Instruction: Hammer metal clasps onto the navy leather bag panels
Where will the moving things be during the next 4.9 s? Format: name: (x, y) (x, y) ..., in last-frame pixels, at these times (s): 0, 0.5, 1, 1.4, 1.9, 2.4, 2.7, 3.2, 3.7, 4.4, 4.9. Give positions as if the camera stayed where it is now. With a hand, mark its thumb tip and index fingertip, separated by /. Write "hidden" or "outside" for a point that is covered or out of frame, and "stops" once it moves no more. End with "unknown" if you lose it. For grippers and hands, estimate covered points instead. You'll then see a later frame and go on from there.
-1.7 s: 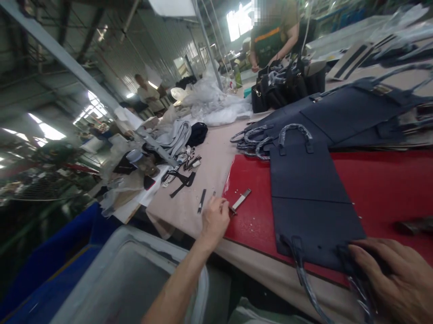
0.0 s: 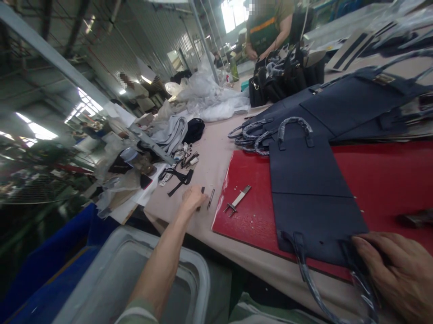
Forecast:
flat dark metal chisel punch: (201, 195) (231, 202) (298, 218) (312, 242) (320, 249) (324, 252) (327, 253) (333, 258) (349, 258) (361, 258) (360, 261)

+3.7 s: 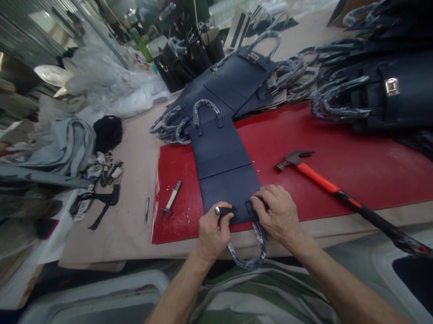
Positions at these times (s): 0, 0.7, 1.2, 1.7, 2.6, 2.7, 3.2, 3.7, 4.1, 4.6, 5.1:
claw hammer with orange and black handle: (336, 192) (335, 213) (331, 256) (343, 206) (311, 191) (311, 191) (311, 191) (311, 191) (311, 191) (321, 191) (343, 204)
flat dark metal chisel punch: (224, 212) (231, 203) (232, 205) (234, 206) (223, 221) (218, 222) (217, 211) (222, 213) (226, 210) (234, 206) (238, 201)
left hand: (203, 215)/(207, 211) (205, 215)/(209, 211) (205, 214)/(209, 212) (205, 214)/(209, 212) (204, 221)/(206, 216) (202, 221)/(205, 216) (203, 215)/(205, 211) (205, 216)/(208, 212) (207, 214)/(210, 209) (210, 212)/(213, 208) (211, 211)/(214, 209)

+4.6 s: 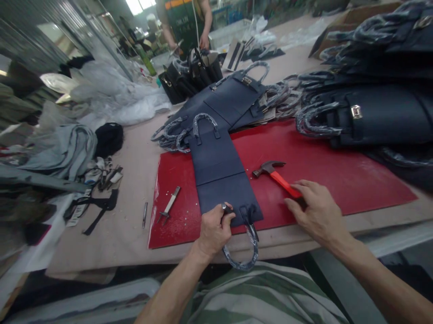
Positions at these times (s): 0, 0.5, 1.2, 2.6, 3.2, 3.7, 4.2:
navy leather bag panel with handles: (221, 179) (221, 179) (221, 179) (221, 179) (221, 179) (212, 184) (212, 197)
claw hammer with orange and black handle: (298, 196) (311, 205) (309, 224) (286, 198) stops
flat dark metal chisel punch: (226, 209) (229, 205) (234, 207) (151, 195) (138, 202) (135, 211) (135, 211)
left hand: (205, 215)/(207, 212) (205, 214)/(209, 213) (207, 214)/(210, 213) (129, 202)/(130, 204) (115, 211)/(115, 210) (176, 246)/(179, 237) (187, 250)/(187, 247)
right hand: (260, 201)/(262, 193) (264, 195)/(268, 203) (268, 228)/(281, 238) (216, 225)/(214, 205) (215, 222)/(214, 204) (216, 235)/(214, 218) (221, 250)/(219, 237)

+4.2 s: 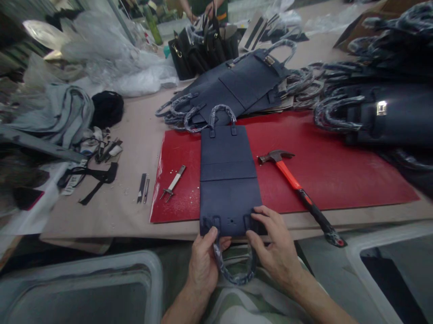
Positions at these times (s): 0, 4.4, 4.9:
navy leather bag panel with handles: (229, 179) hidden outside
right hand: (228, 232)/(227, 220) outside unknown

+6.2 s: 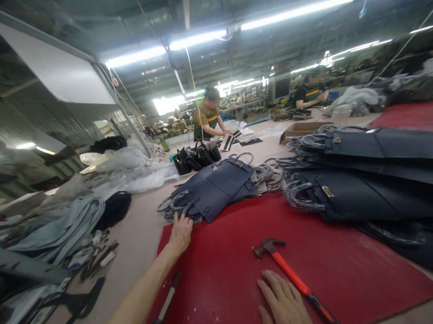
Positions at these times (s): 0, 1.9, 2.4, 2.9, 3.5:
navy leather bag panel with metal clasp: (210, 189) hidden hidden (225, 249) (222, 258)
right hand: (240, 306)/(233, 285) (234, 285)/(234, 287) (229, 307)/(232, 293) (247, 314)/(234, 292) outside/(230, 310)

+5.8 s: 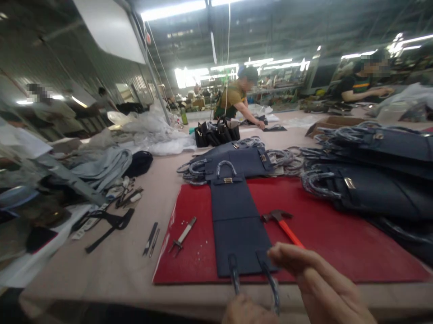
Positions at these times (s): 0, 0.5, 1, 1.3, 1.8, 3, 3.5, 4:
navy leather bag panel with metal clasp: hidden (236, 225) (235, 232) (234, 236) (238, 239) (236, 237) (235, 237) (238, 239)
right hand: (278, 274)/(259, 258) (241, 292)/(236, 293) unknown

